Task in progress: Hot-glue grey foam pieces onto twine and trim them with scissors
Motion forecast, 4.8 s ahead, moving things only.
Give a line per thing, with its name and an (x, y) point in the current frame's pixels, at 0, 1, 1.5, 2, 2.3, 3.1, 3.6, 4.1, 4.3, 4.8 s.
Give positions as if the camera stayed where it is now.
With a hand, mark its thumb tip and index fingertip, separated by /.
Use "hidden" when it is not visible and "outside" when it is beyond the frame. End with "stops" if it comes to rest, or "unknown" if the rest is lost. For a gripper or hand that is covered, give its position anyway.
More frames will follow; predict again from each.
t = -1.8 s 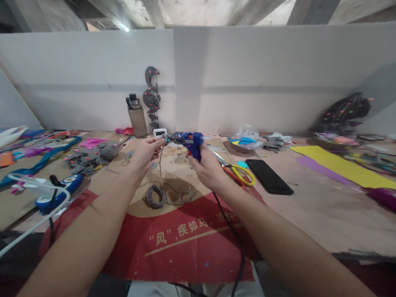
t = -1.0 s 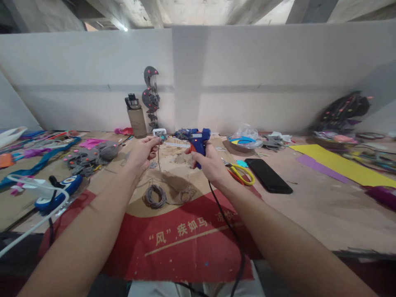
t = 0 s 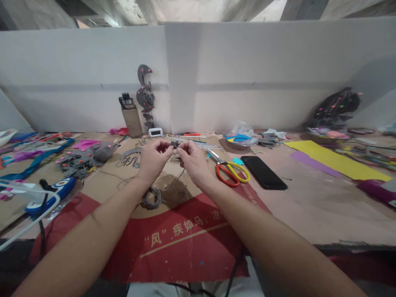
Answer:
small grey foam piece: (174, 144) (179, 146) (181, 152) (179, 154) (179, 155) (183, 154) (178, 153) (136, 136) (131, 134) (150, 132)
left hand: (172, 147)/(172, 147) (179, 149)/(178, 151) (167, 153)/(170, 155) (180, 157)/(181, 156) (178, 160)/(179, 159) (183, 157)/(184, 155) (180, 153)/(178, 154) (136, 135)/(135, 135) (130, 135)/(128, 135) (149, 134)/(147, 134)
right hand: (178, 148)/(180, 149) (181, 146)/(182, 150) (185, 151)/(186, 154) (182, 155)/(182, 157) (181, 156)/(181, 158) (188, 151)/(187, 155) (183, 152)/(181, 149) (181, 150)/(178, 153) (180, 161)/(176, 167) (194, 165)/(203, 169)

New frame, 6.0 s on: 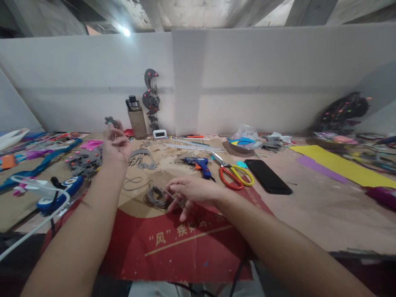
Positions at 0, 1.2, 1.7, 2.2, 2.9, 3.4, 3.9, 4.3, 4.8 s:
blue hot glue gun: (200, 163) (204, 138) (193, 139) (190, 142) (190, 141) (190, 140) (195, 157) (192, 158) (188, 160)
small grey foam piece: (111, 122) (157, 133) (165, 137) (167, 138) (166, 137) (165, 137) (167, 139) (179, 145) (185, 148)
left hand: (109, 121)/(114, 124) (157, 135)/(155, 135) (166, 139)/(165, 141) (167, 139)/(166, 141) (167, 139)/(165, 141) (166, 139)/(164, 141) (168, 141)/(166, 140) (176, 148)/(178, 146) (185, 151)/(185, 148)
right hand: (170, 189)/(166, 194) (202, 152)/(201, 146) (191, 154)/(188, 148) (190, 156)/(187, 150) (190, 156)/(188, 151) (189, 156)/(187, 150) (199, 163)/(201, 165) (180, 151)/(188, 146) (189, 149)/(189, 152)

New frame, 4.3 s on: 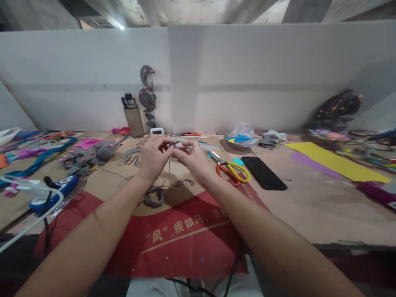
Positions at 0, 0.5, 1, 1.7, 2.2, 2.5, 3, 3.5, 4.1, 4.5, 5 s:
blue hot glue gun: (189, 156) (185, 158) (185, 158) (185, 158) (185, 158) (185, 158) (185, 158) (185, 158) (185, 158) (194, 162) (196, 135)
small grey foam piece: (175, 143) (182, 146) (182, 147) (184, 149) (183, 153) (180, 152) (186, 154) (167, 145) (138, 130) (148, 130) (154, 136)
left hand: (173, 146)/(175, 144) (182, 149)/(182, 146) (183, 149)/(183, 147) (183, 152)/(184, 152) (183, 156)/(183, 157) (179, 153)/(179, 155) (185, 155)/(187, 154) (168, 146)/(167, 146) (136, 131)/(134, 130) (148, 132)/(145, 133) (155, 137)/(153, 139)
right hand: (176, 149)/(185, 144) (185, 147)/(186, 150) (185, 146)/(186, 152) (186, 148)/(184, 149) (185, 152)/(185, 154) (185, 151)/(181, 151) (189, 151)/(187, 153) (181, 155)/(177, 156) (176, 204)/(177, 209) (196, 170)/(201, 169) (193, 151)/(191, 140)

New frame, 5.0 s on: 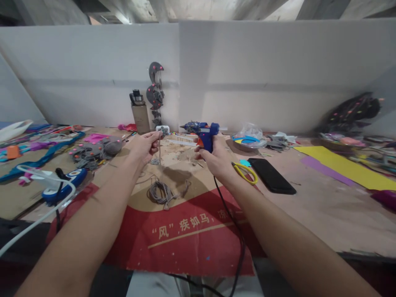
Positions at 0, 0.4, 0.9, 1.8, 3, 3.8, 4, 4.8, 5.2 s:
blue hot glue gun: (205, 133) (198, 136) (194, 139) (193, 139) hidden (196, 159) stops
small grey foam piece: (162, 132) (170, 135) (172, 136) (171, 136) (186, 144) (190, 146) (190, 146) (192, 147) (188, 150)
left hand: (163, 133)/(161, 135) (169, 137)/(167, 140) (172, 138)/(170, 140) (173, 138)/(171, 139) (186, 148)/(184, 146) (192, 149)/(190, 145) (192, 149)/(191, 147) (194, 150)/(193, 150) (187, 152)/(187, 154)
right hand: (201, 149)/(199, 138) (195, 153)/(192, 146) (194, 155)/(190, 147) (193, 155)/(190, 146) (185, 149)/(191, 145) (194, 146)/(194, 150) (194, 146)/(194, 151) (195, 148)/(194, 147) (192, 149)/(190, 150)

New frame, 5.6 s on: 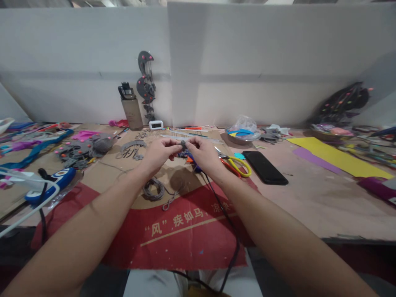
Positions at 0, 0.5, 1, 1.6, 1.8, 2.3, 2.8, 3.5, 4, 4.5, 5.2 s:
blue hot glue gun: (188, 156) (188, 156) (188, 156) (188, 156) (188, 156) (189, 156) (191, 128) (186, 130) (193, 130) (188, 154) (188, 154)
small grey foam piece: (183, 145) (183, 151) (180, 144) (146, 120) (127, 114) (138, 115) (152, 122) (159, 126) (156, 125) (172, 133) (181, 138)
left hand: (182, 147)/(182, 149) (183, 153)/(183, 155) (179, 146)/(178, 148) (146, 123)/(144, 124) (129, 114)/(127, 118) (137, 118)/(135, 120) (153, 126)/(152, 128) (161, 129)/(159, 132) (157, 128)/(154, 130) (172, 138)/(170, 136) (180, 143)/(179, 140)
right hand: (187, 143)/(186, 147) (186, 148)/(185, 151) (185, 146)/(187, 146) (164, 167)/(159, 170) (157, 183)/(159, 187) (192, 164)/(195, 163) (188, 147)/(188, 131) (188, 149)/(183, 138) (193, 147)/(188, 138) (187, 136)/(188, 138) (181, 139)/(186, 141)

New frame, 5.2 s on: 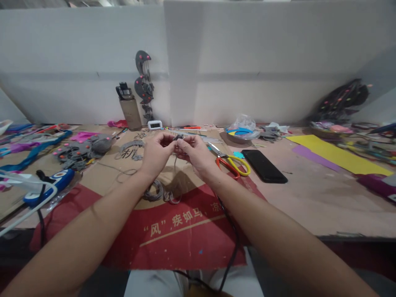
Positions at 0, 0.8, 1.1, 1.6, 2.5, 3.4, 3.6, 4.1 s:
left hand: (178, 142)/(177, 140) (182, 142)/(181, 140) (183, 143)/(183, 142) (184, 146)/(184, 145) (180, 147)/(180, 149) (168, 138)/(166, 137) (169, 141)/(167, 138) (161, 138)/(157, 144)
right hand: (179, 139)/(184, 140) (184, 140)/(186, 144) (185, 140)/(186, 144) (185, 143)/(185, 145) (183, 145)/(186, 151) (183, 143)/(185, 148) (182, 144)/(185, 150) (180, 146)/(183, 152)

